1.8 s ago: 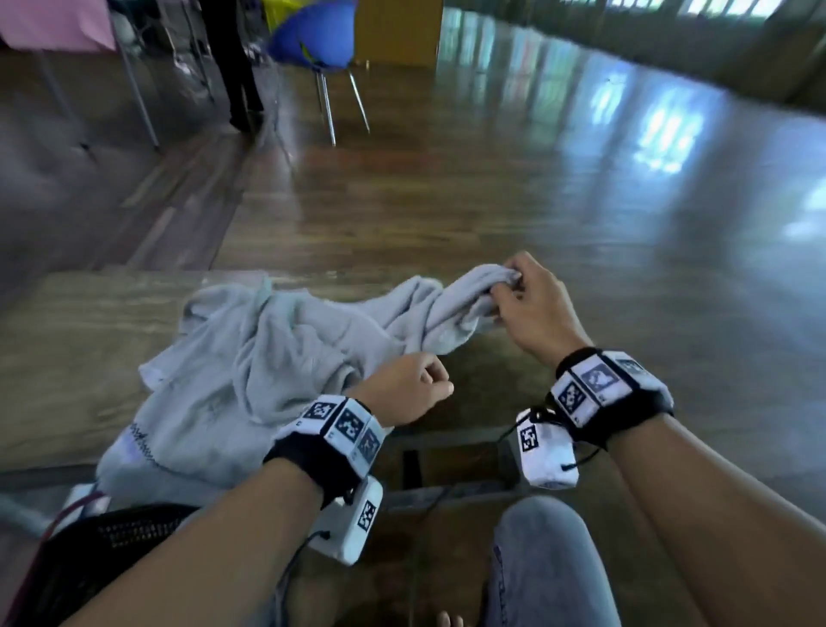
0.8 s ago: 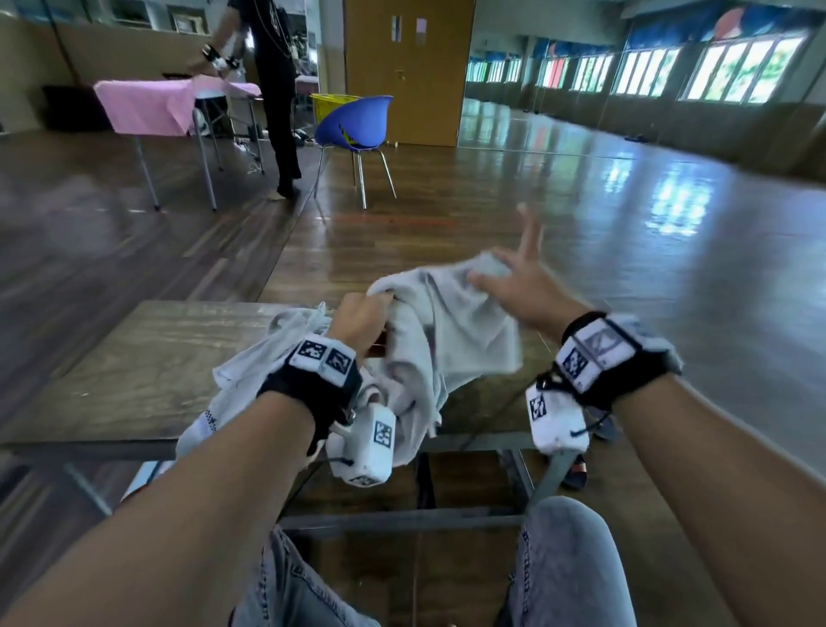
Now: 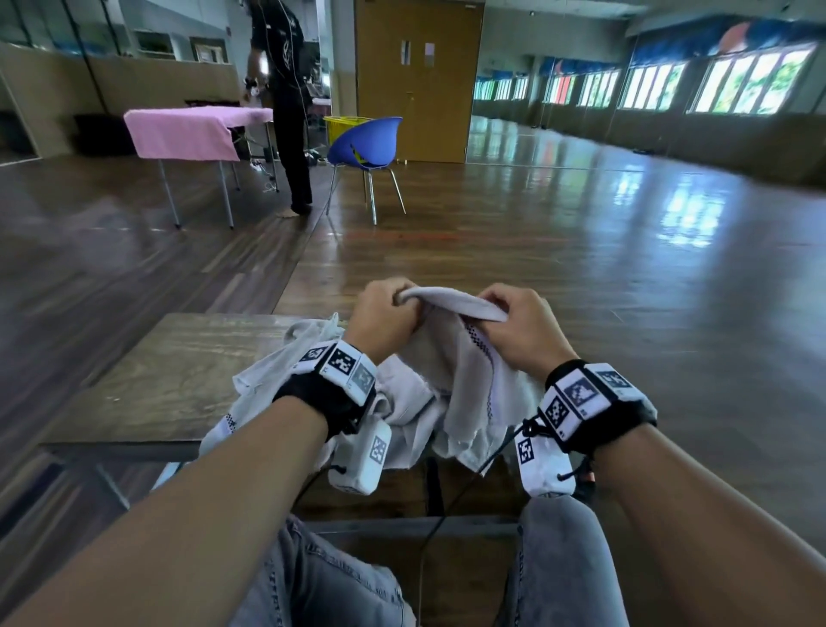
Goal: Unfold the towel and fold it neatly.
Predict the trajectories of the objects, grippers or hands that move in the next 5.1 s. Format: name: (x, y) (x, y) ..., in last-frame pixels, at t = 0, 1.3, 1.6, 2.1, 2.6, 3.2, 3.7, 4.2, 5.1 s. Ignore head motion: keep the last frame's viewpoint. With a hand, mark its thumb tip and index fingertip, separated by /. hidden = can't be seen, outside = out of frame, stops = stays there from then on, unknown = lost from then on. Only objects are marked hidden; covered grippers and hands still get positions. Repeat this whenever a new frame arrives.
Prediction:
light grey towel with checkered stripe: (458, 368) (454, 411) (455, 406) (477, 257) (436, 402) (429, 400) (430, 390) (434, 246) (423, 253)
left hand: (414, 303)/(425, 305) (430, 404)/(431, 407) (436, 386)/(431, 393) (431, 195)/(427, 209) (373, 377)/(351, 385) (380, 389)/(367, 392) (395, 374)/(385, 378) (399, 205)/(391, 219) (374, 217)/(376, 222)
right hand: (472, 319)/(474, 318) (486, 434)/(483, 442) (482, 415)/(471, 420) (569, 207)/(556, 206) (521, 398)/(541, 419) (476, 395)/(497, 406) (461, 375)/(479, 386) (483, 210)/(482, 219) (486, 242)/(479, 235)

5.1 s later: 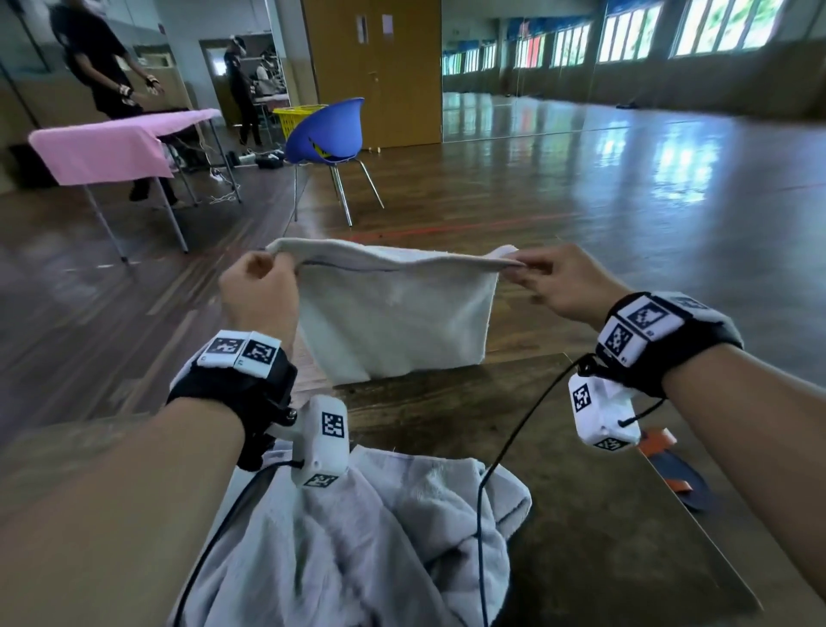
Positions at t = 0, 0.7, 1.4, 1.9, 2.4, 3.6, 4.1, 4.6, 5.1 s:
light grey towel with checkered stripe: (394, 304) (460, 384) (554, 611) outside (514, 548) (501, 585) (533, 602) (521, 593) (538, 574)
left hand: (289, 258)/(296, 266) (354, 375)/(342, 388) (313, 528)/(286, 579) (339, 617)/outside (394, 431)/(380, 431) (461, 484)/(451, 455) (532, 492)/(535, 487) (531, 491)/(543, 483) (515, 500)/(504, 511)
right hand: (502, 272)/(491, 266) (584, 364)/(597, 383) (804, 549)/(804, 585) outside (637, 446)/(655, 464) (519, 546)/(536, 552) (527, 490)/(528, 485) (526, 456)/(542, 431) (656, 452)/(654, 453)

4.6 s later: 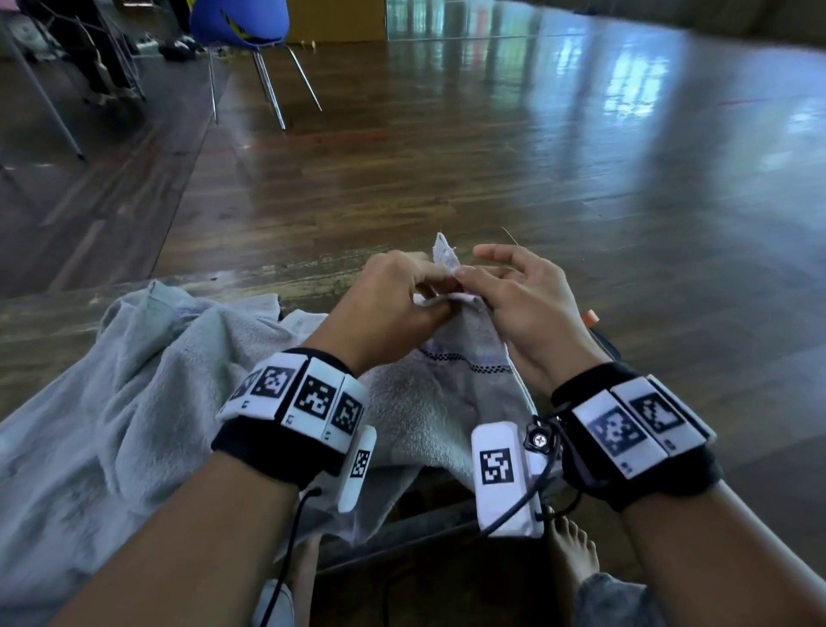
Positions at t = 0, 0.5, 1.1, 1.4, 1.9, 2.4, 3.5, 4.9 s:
light grey towel with checkered stripe: (445, 394) (462, 377) (436, 388) (437, 388) (447, 383) (450, 385) (449, 387) (440, 385)
left hand: (456, 301)/(469, 295) (440, 307)/(428, 317) (450, 267)/(447, 276) (444, 269)/(442, 278) (453, 258)/(450, 262) (456, 260)/(451, 266) (439, 303)/(423, 324) (322, 297)/(298, 310)
right hand: (453, 271)/(471, 253) (577, 265)/(574, 257) (463, 270)/(446, 267) (470, 274)/(469, 267) (467, 266)/(461, 266) (470, 269)/(460, 270) (488, 263)/(487, 266) (590, 270)/(593, 283)

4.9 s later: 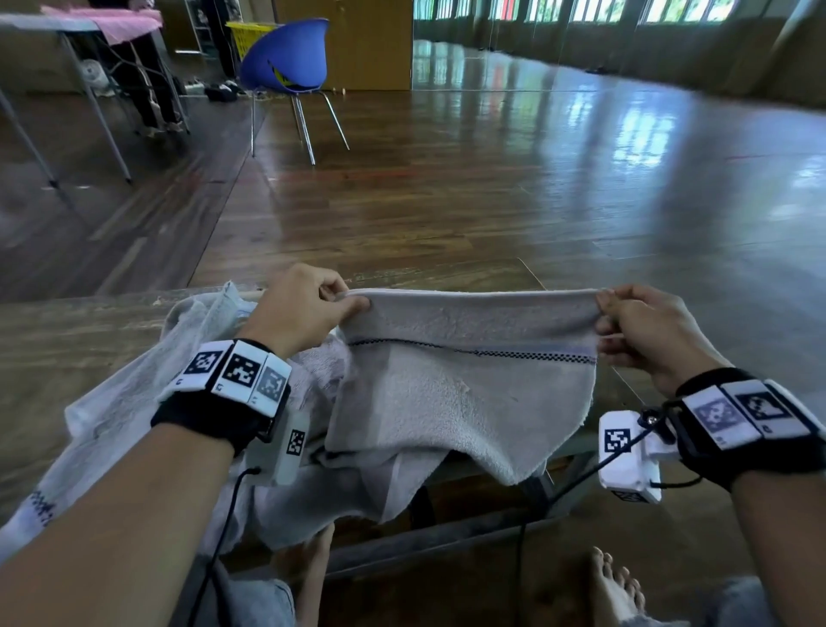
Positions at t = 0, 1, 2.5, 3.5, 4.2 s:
light grey towel with checkered stripe: (465, 381) (527, 361) (496, 325) (475, 337) (467, 334)
left hand: (369, 300)/(348, 310) (431, 313)/(419, 326) (419, 276)/(422, 280) (395, 333)/(366, 345) (380, 283)/(370, 281)
right hand: (596, 289)/(598, 300) (636, 353)/(643, 369) (581, 298)/(585, 302) (551, 355)/(577, 373) (555, 307)/(553, 310)

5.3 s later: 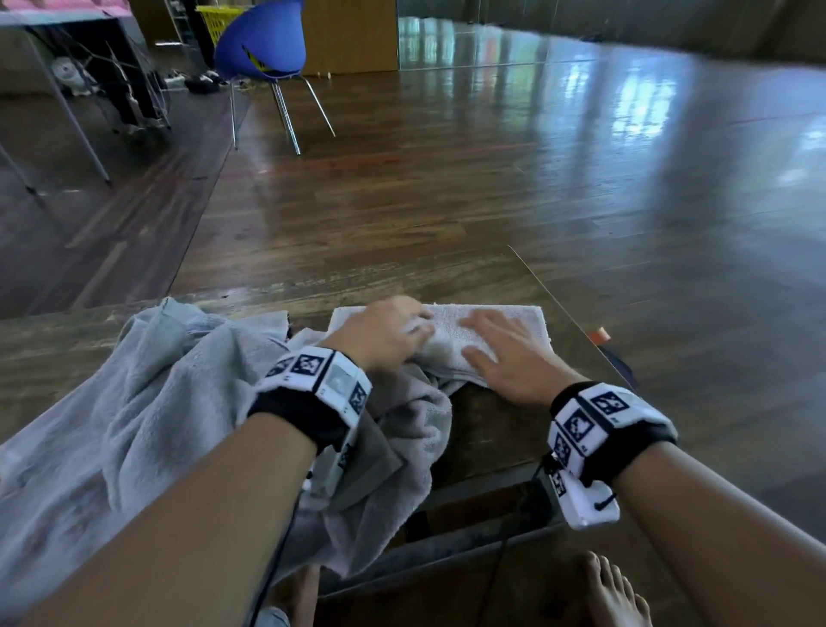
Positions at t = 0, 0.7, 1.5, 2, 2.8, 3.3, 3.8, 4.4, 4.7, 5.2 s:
light grey towel with checkered stripe: (445, 339) (437, 338) (438, 337) (444, 340) (505, 343) (510, 345) (517, 347) (519, 348) (514, 346) (500, 346)
left hand: (433, 328)/(430, 325) (431, 353)/(398, 334) (336, 339)/(323, 348) (364, 304)/(350, 310) (494, 372)/(499, 341) (503, 372)/(507, 352) (528, 349)/(520, 345) (516, 330)/(507, 327) (525, 365)/(514, 356) (500, 356)/(493, 339)
right hand: (462, 351)/(456, 328) (436, 363)/(447, 326) (429, 367)/(444, 324) (435, 341)/(442, 338) (538, 356)/(544, 357) (546, 342)/(554, 353) (559, 347)/(564, 358) (553, 298)/(554, 346) (556, 342)/(565, 353) (515, 350)/(509, 316)

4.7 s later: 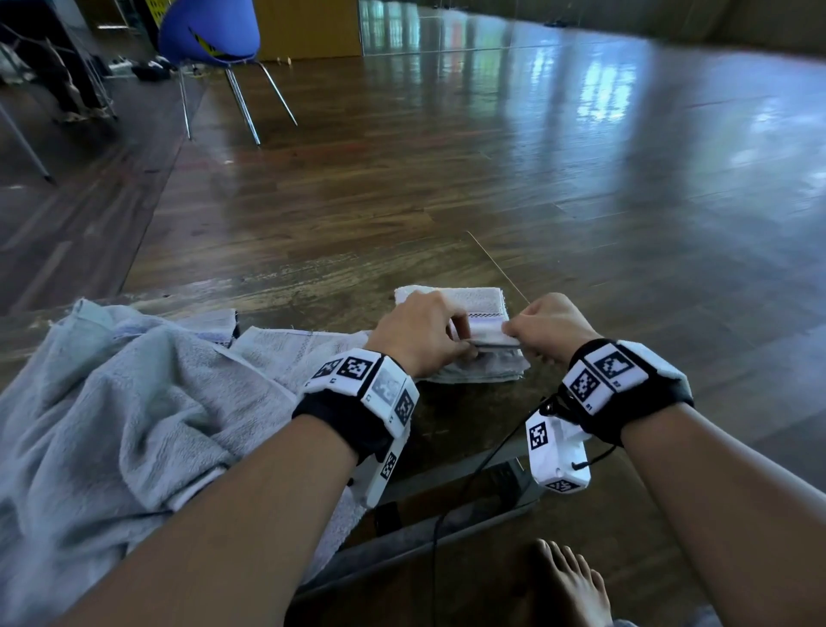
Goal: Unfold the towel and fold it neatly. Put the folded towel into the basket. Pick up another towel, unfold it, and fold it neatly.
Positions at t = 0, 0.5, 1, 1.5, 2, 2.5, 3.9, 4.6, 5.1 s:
light grey towel with checkered stripe: (467, 334) (454, 334) (450, 330) (450, 334) (431, 274) hidden outside hidden hidden
crumpled light grey towel: (287, 366) (287, 366) (287, 366) (287, 366) (287, 366) (287, 366) (287, 366) (287, 366) (317, 434)
left hand: (477, 353)/(465, 344) (453, 344)/(447, 327) (452, 342)/(435, 310) (433, 323)/(403, 325) (411, 261)/(381, 245) unknown
right hand: (510, 328)/(519, 338) (468, 337)/(462, 303) (456, 337)/(465, 303) (456, 341)/(476, 304) (461, 247)/(454, 298) unknown

